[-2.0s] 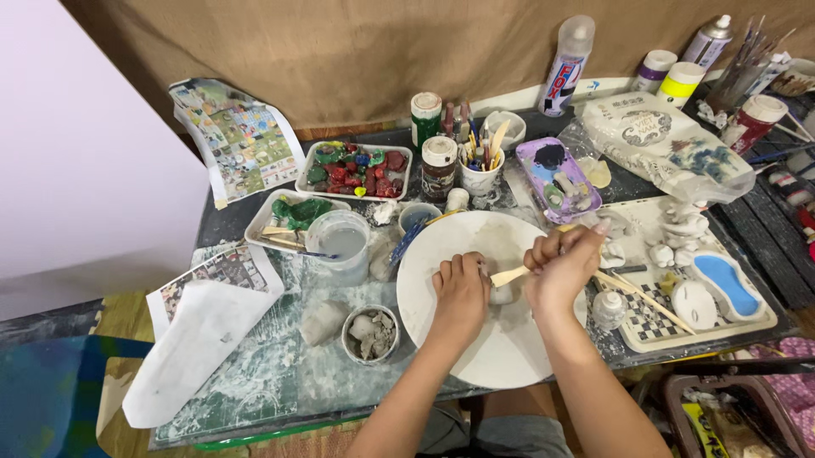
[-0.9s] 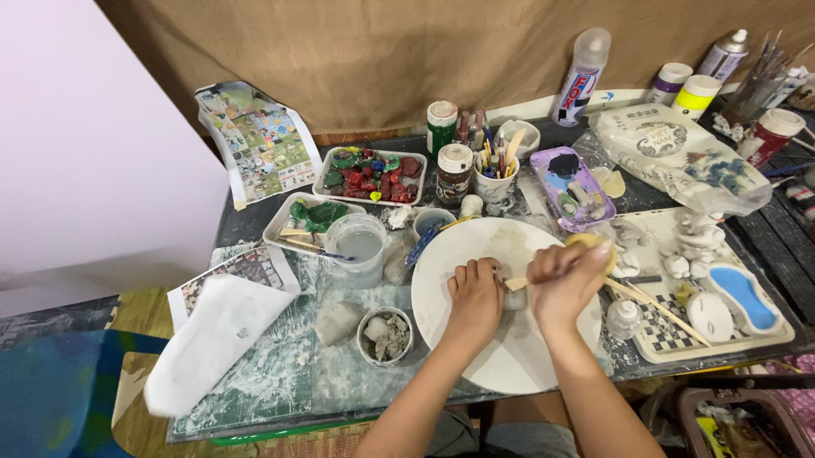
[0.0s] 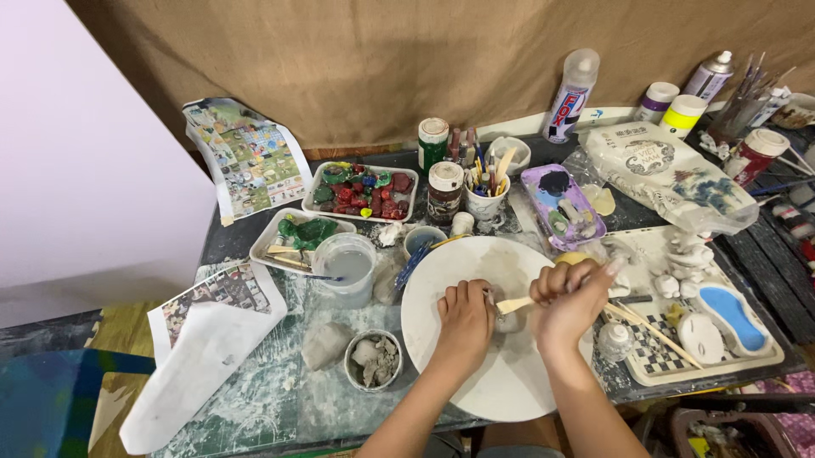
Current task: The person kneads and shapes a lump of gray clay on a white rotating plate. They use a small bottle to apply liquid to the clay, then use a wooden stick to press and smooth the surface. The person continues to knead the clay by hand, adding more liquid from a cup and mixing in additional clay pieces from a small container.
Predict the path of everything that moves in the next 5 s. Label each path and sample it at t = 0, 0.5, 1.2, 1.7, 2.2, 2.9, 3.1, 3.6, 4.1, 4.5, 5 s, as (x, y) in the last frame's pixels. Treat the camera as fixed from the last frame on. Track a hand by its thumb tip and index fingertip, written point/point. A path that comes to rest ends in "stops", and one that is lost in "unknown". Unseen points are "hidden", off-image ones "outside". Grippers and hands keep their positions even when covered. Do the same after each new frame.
wooden sculpting tool: (540, 296) (541, 299) (536, 308) (551, 298) (549, 299) (553, 296) (554, 298) (562, 304) (529, 329) stops
smooth gray clay lump: (503, 317) (501, 318) (502, 320) (497, 316) (497, 316) (497, 316) (497, 316) (497, 316) (497, 316) (498, 316) (490, 303)
left hand: (490, 306)/(488, 290) (490, 308)/(486, 289) (489, 308)/(486, 290) (435, 330)/(438, 308) (374, 364)/(364, 326) (363, 365)/(370, 326) (364, 363)/(370, 328) (365, 346)/(366, 335) (416, 356)/(418, 333) (362, 373)/(354, 334) (390, 400)/(353, 330)
right hand: (619, 267)/(576, 289) (619, 275)/(573, 293) (602, 294)/(559, 310) (632, 262)/(590, 296) (628, 261)/(592, 290) (631, 263)/(596, 295) (631, 260)/(596, 294) (610, 283)/(578, 299) (543, 349)/(543, 321) (497, 345)/(496, 306) (482, 327)/(479, 291)

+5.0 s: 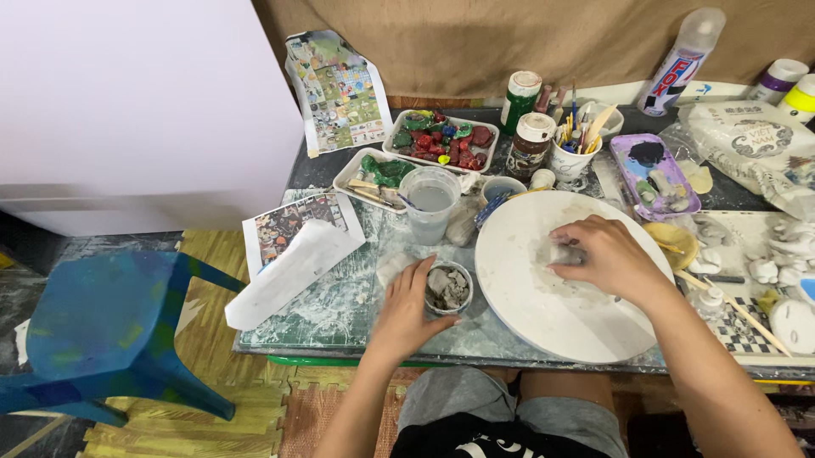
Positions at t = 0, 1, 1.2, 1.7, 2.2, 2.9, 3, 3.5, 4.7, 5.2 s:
smooth gray clay lump: (564, 253) (552, 225) (559, 234) (573, 244) (573, 244) (573, 244) (573, 244) hidden (566, 239) (544, 221)
rough gray clay chunk: hidden hidden hidden hidden hidden (440, 268) (441, 264) (505, 237) (559, 283) (559, 283)
left hand: (457, 323)/(430, 256) (513, 285)/(511, 246) (435, 267)/(438, 238) (462, 324)/(428, 250) (461, 317)/(421, 250) (469, 308)/(416, 250) (465, 304)/(424, 258) (518, 270)/(493, 247) (543, 303)/(540, 282) (528, 303)/(523, 279)
right hand: (556, 272)/(557, 239) (568, 228)/(565, 205) (580, 248)/(577, 216) (444, 289)/(451, 266) (440, 300)/(439, 273) (445, 272)/(447, 253) (446, 266)/(450, 250) (515, 236)/(528, 225) (573, 251)/(588, 233) (537, 229)/(539, 194)

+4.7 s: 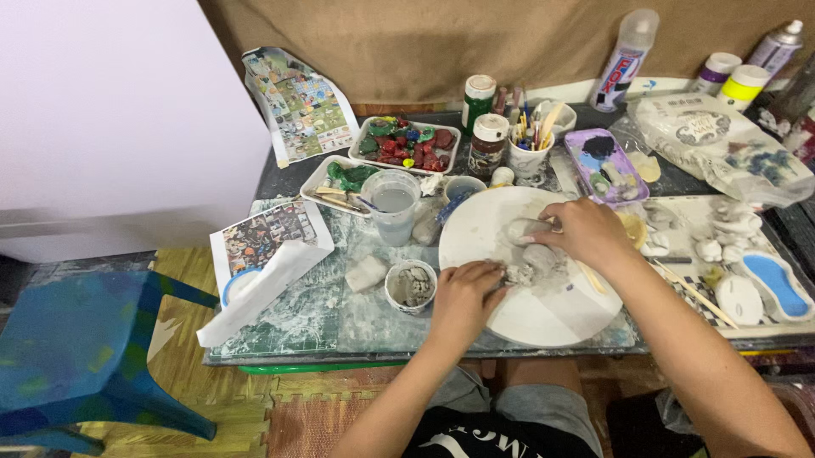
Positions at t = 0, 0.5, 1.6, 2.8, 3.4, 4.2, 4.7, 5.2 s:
smooth gray clay lump: (527, 232) (505, 216) (509, 218) hidden hidden hidden hidden hidden
small plastic clay cup: (411, 285) (411, 285) (452, 256) (544, 218) (540, 223) (539, 225) (541, 218) (544, 216)
clump of wet clay scraps: (411, 286) (411, 286) (452, 256) hidden (544, 225) (543, 225) hidden hidden
left hand: (506, 293)/(502, 273) (491, 294)/(485, 272) (457, 293)/(435, 224) (515, 239)/(572, 204) (525, 257)/(551, 191) (523, 258)/(547, 191) (522, 255)/(562, 201) (525, 229)/(566, 208)
right hand: (534, 243)/(548, 225) (499, 224)/(498, 190) (535, 245)/(523, 221) (561, 265)/(560, 233) (574, 259)/(562, 226) (569, 253)/(561, 220) (555, 260)/(545, 226) (548, 261)/(536, 230)

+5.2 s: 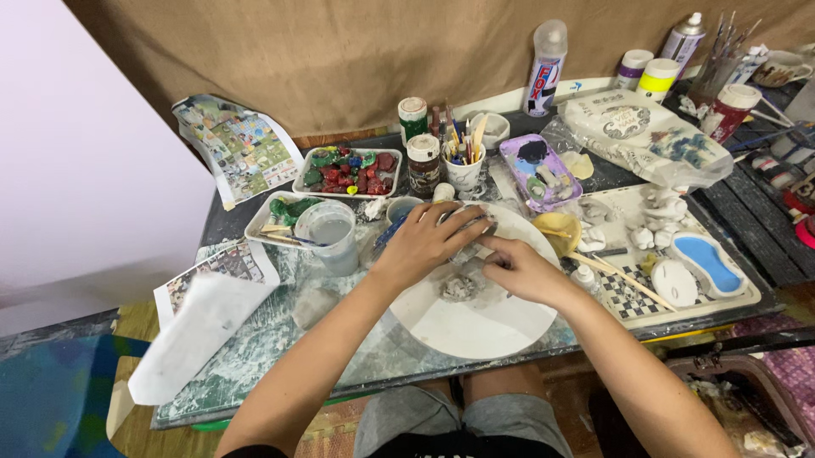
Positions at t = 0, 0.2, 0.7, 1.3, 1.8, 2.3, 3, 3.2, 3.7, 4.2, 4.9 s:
small plastic clay cup: (467, 229) (468, 227) (471, 229) (472, 231) (476, 225) (476, 225) (474, 226) (474, 225) (467, 222) (465, 219) (451, 224)
clump of wet clay scraps: hidden hidden hidden (467, 249) hidden hidden hidden hidden (472, 267) stops
left hand: (454, 244)/(485, 220) (455, 243)/(488, 220) (457, 243)/(492, 225) (454, 261)/(484, 214) (461, 243)/(495, 218) (464, 242)/(498, 225) (464, 243)/(499, 228) (463, 240)/(498, 226) (452, 239)/(490, 224) (452, 239)/(488, 220) (436, 254)/(453, 204)
right hand: (482, 271)/(471, 242) (483, 271)/(472, 245) (488, 274)/(475, 254) (497, 278)/(482, 242) (485, 275)/(469, 247) (495, 264)/(473, 253) (504, 249)/(487, 257) (507, 247)/(481, 251) (512, 258)/(472, 263) (495, 279)/(480, 250) (487, 293)/(463, 258)

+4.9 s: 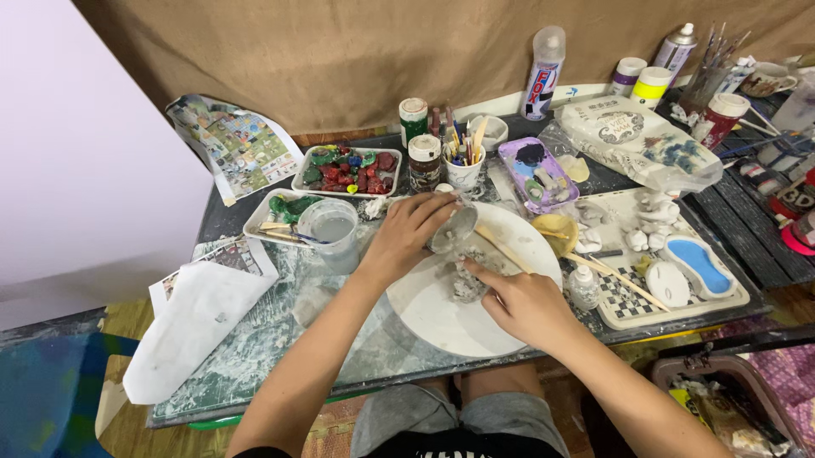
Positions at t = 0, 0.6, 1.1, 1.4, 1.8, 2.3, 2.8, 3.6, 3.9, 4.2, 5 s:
small plastic clay cup: (452, 225) (481, 224) (478, 223) (475, 221) (474, 222) (451, 206) (379, 276) (355, 314) stops
clump of wet clay scraps: (471, 267) (472, 267) (472, 267) (472, 267) (460, 266) (456, 264) (456, 264) (456, 264) (456, 264) (455, 267) (484, 285)
left hand: (436, 255)/(455, 206) (455, 243)/(492, 227) (455, 242)/(488, 229) (452, 240)/(480, 220) (452, 243)/(478, 224) (433, 233)/(458, 204) (399, 295)/(353, 248) (380, 332)/(325, 299) (375, 335)/(324, 306) (420, 322)/(409, 290) (489, 309)/(476, 263)
right hand: (487, 294)/(464, 259) (504, 271)/(488, 244) (513, 286)/(485, 258) (506, 276)/(480, 239) (486, 294)/(464, 250) (513, 296)/(484, 258) (502, 319)/(472, 279) (486, 310)/(481, 282) (483, 289)/(479, 261) (462, 277)/(462, 233) (503, 288)/(509, 244)

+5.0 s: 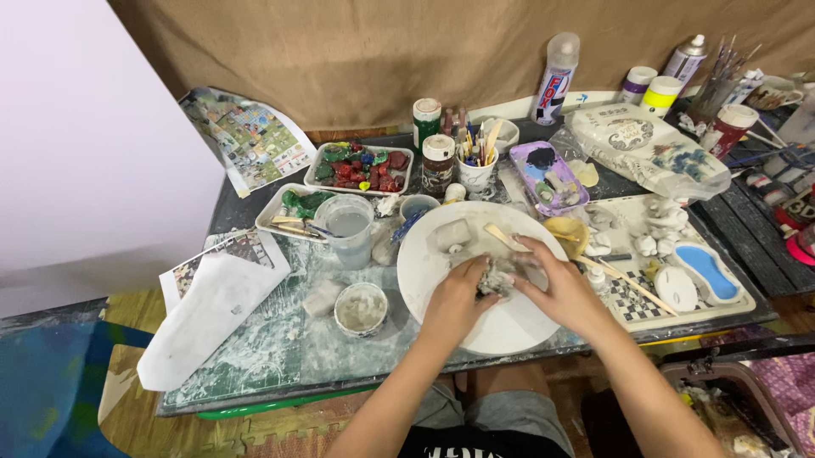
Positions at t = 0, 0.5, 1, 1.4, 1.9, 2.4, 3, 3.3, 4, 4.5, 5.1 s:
smooth gray clay lump: (451, 234) (451, 234) (451, 234) (451, 234) (451, 234) (468, 229) (464, 248) (458, 247) (453, 248) (466, 232) (351, 297)
clump of wet clay scraps: (494, 277) (495, 276) (500, 283) (501, 276) (490, 269) (471, 285) stops
left hand: (499, 301)/(487, 256) (490, 295)/(476, 251) (488, 297)/(489, 274) (485, 296)/(488, 273) (479, 291)/(472, 248) (463, 248)/(461, 215) (453, 258)/(450, 226) (461, 268)/(453, 228) (455, 273)/(440, 228) (439, 280)/(432, 251) (354, 258)/(298, 225)
right hand: (513, 281)/(520, 238) (512, 285)/(513, 247) (510, 291)/(514, 249) (507, 287)/(499, 256) (517, 281)/(502, 246) (485, 243)/(477, 217) (487, 265)/(476, 238) (483, 262)/(473, 235) (476, 268)/(451, 237) (483, 261)/(464, 218) (373, 322)/(353, 283)

